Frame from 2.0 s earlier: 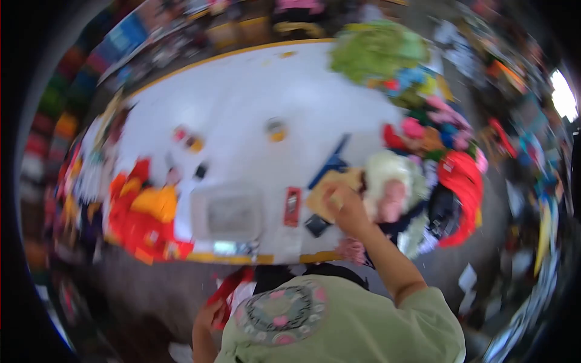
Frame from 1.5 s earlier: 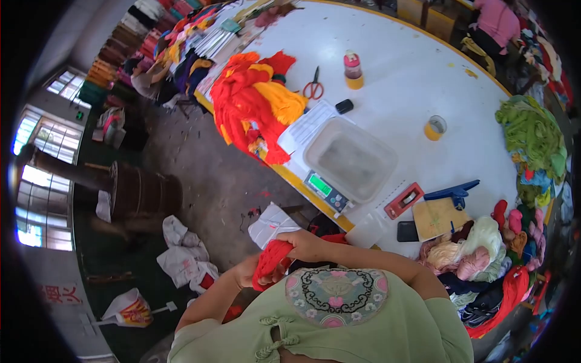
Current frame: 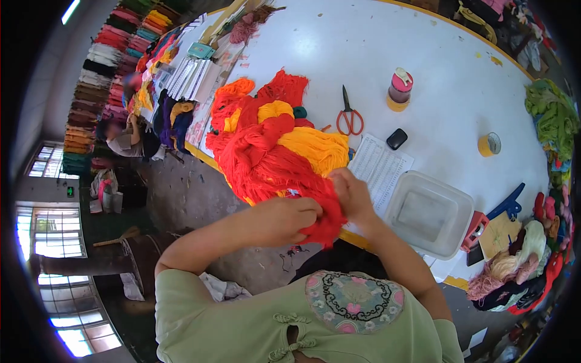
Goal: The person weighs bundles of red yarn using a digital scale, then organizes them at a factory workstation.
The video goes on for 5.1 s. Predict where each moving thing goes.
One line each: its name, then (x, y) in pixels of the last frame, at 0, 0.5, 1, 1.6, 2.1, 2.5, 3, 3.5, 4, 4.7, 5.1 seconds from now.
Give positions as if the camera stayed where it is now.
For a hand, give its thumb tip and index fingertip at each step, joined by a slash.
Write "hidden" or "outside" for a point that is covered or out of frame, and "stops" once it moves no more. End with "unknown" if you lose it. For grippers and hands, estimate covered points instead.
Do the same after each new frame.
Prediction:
small red yarn skein: (322, 218) (310, 54) (335, 67) stops
thin red yarn bundle: (254, 136) (254, 136) (254, 136) (254, 136) (248, 152) (262, 293) (315, 307) (320, 284) (331, 271) (323, 272) (328, 272)
left hand: (299, 226)/(297, 218) (280, 26)/(272, 19) (348, 176)/(347, 155) (343, 187)/(341, 171) (236, 153)/(227, 144) (248, 280)/(253, 268) (320, 298)/(322, 288) (322, 270)/(326, 260) (332, 264)/(336, 249) (310, 248)/(314, 243) (288, 237)/(290, 227)
right hand: (335, 180)/(337, 170) (355, 255)/(353, 248) (369, 281)/(371, 273) (369, 275)/(373, 268) (363, 287)/(367, 282) (328, 301)/(328, 294) (324, 296)/(328, 294) (343, 278)/(340, 274) (355, 266)/(350, 259) (348, 282)/(346, 285) (355, 287)/(350, 287)

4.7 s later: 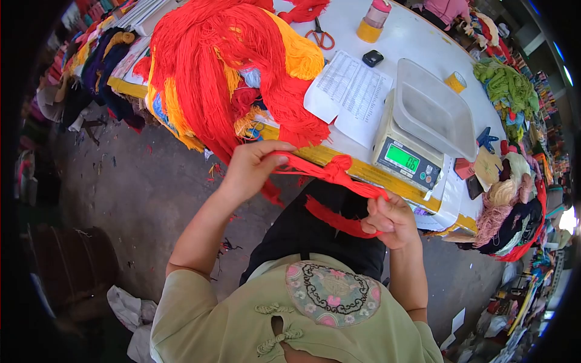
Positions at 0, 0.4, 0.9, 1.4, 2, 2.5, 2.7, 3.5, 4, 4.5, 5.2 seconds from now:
thin red yarn bundle: (334, 172) (330, 178) (298, 197) (352, 138) (350, 142) (426, 121) (426, 121) (427, 111) (428, 116) stops
thin red yarn strands: hidden hidden hidden hidden hidden hidden hidden (245, 222) (301, 185) (337, 176) (325, 169)
left hand: (282, 157)/(291, 145) (233, 159)/(239, 136) (272, 135)/(307, 135) (374, 141)/(393, 135) (337, 151)/(348, 147) (248, 209)/(252, 216) (236, 241)/(232, 242) (243, 213)/(244, 222) (306, 199)/(316, 196) (338, 173)/(360, 167) (327, 167)/(351, 161)
right hand: (382, 195)/(375, 209) (405, 192)/(394, 197) (331, 244)/(323, 235) (361, 172)/(368, 158) (373, 165)/(359, 162) unknown

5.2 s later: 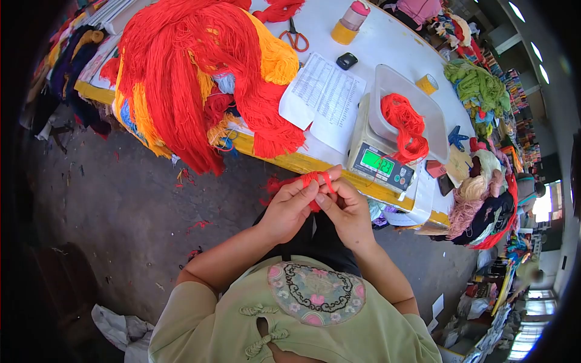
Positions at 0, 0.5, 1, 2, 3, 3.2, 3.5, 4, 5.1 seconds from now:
thin red yarn bundle: (405, 124) (405, 124) (405, 124) (403, 118) (378, 248) (365, 246) (361, 244) (366, 242) (365, 238)
thin red yarn strands: (309, 182) (296, 179) (258, 212) (231, 214) (358, 223) (355, 222) (348, 214) (360, 213) (343, 214)
small white label: hidden hidden hidden hidden hidden (416, 199) (406, 196) (391, 217) (361, 230)
left hand: (312, 181)/(334, 173) (301, 181)/(315, 178) (246, 239)/(244, 241) (235, 209)/(237, 217) (399, 255)/(413, 243) (381, 241)/(388, 226) (372, 228)/(377, 209) (385, 226)/(390, 201) (366, 233)/(365, 239)
right hand: (321, 194)/(321, 192) (308, 187)/(306, 185) (429, 129)/(413, 139) (406, 160)/(416, 147) (390, 265)/(391, 263) (390, 234)/(389, 239) (403, 200)/(403, 202) (391, 220)/(389, 219) (367, 235)/(373, 227)

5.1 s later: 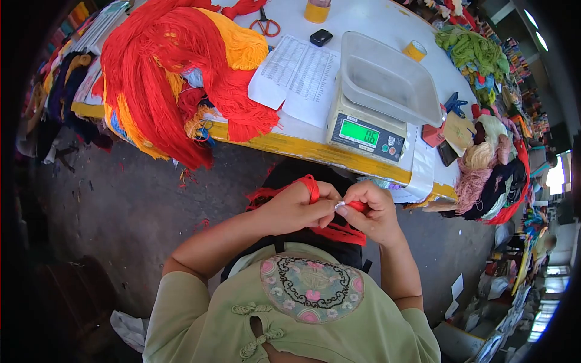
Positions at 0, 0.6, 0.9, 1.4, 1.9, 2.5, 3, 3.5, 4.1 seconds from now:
thin red yarn bundle: (352, 216) (330, 211) (290, 232) (310, 231) stops
thin red yarn strands: (309, 187) (281, 184) (191, 176) (239, 124) (264, 125) (263, 125) (271, 163) (383, 29) (392, 90)
red tape dispenser: (433, 132) (433, 132) (433, 132) (438, 123) (434, 95) (436, 128) (433, 139) stops
small white label: (340, 206) (304, 225) (289, 232) (324, 236) stops
left hand: (337, 206)/(338, 213) (314, 196)/(313, 195) (193, 184)/(207, 191) (250, 113)/(256, 120) (276, 118)/(279, 124) (269, 118)/(275, 122) (310, 181)/(315, 143) (276, 182)/(277, 178) (230, 164)/(232, 154)
right hand: (341, 209)/(346, 199) (349, 230)/(349, 213) (395, 251)/(393, 259) (435, 138)/(449, 136) (431, 103)/(441, 105) (430, 139)/(446, 132) (298, 187)/(288, 181) unknown

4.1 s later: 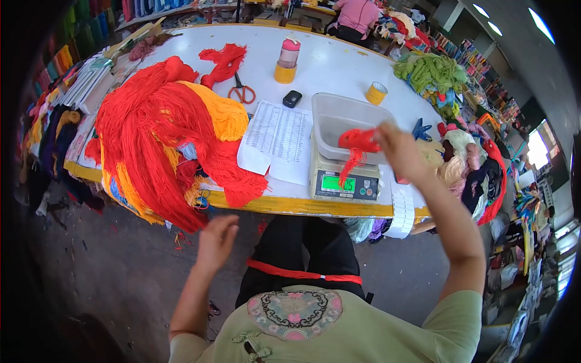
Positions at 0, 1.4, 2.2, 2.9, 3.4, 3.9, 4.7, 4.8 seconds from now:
thick red yarn skein: (165, 73) (239, 217) (253, 213) (248, 201) (199, 205) (221, 196) (251, 234) (252, 237)
left hand: (234, 228)/(234, 219) (231, 232)/(209, 213) (215, 214)/(218, 203) (186, 277)/(225, 259) (151, 202)/(201, 163) (233, 220)/(219, 172) (215, 253)/(222, 258) (218, 258)/(223, 263)
right hand: (380, 135)/(379, 129) (250, 234)/(243, 201) (277, 203)/(270, 189) (236, 167)/(221, 146) (224, 214)/(222, 193) (241, 219)/(242, 208) (347, 43)/(335, 77) outside/(359, 13)

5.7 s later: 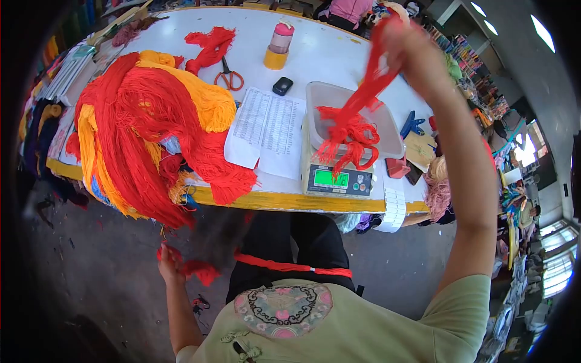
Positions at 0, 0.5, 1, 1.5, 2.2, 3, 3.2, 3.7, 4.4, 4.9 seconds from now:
thin red yarn strands: (352, 143) (352, 143) (352, 143) (355, 146) (445, 257) (376, 259) (374, 255) (359, 262) (348, 256) (352, 251)
thick red yarn skein: (189, 267) (190, 275) (248, 308) (245, 316) (336, 247) (326, 238) (323, 231) (315, 239) (301, 244) (304, 239)
small white label: hidden hidden hidden hidden hidden hidden (389, 206) (343, 249) (332, 244) (338, 247)
left hand: (162, 247)/(168, 252) outside unknown
right hand: (398, 38)/(395, 45) (377, 187)/(382, 165) (381, 194)/(386, 176) (372, 162)/(375, 148) (394, 270)/(395, 264) (387, 193)/(391, 178) (394, 214)/(395, 197) (347, 242)/(342, 225) (338, 245)/(340, 228) (338, 250)/(344, 243)

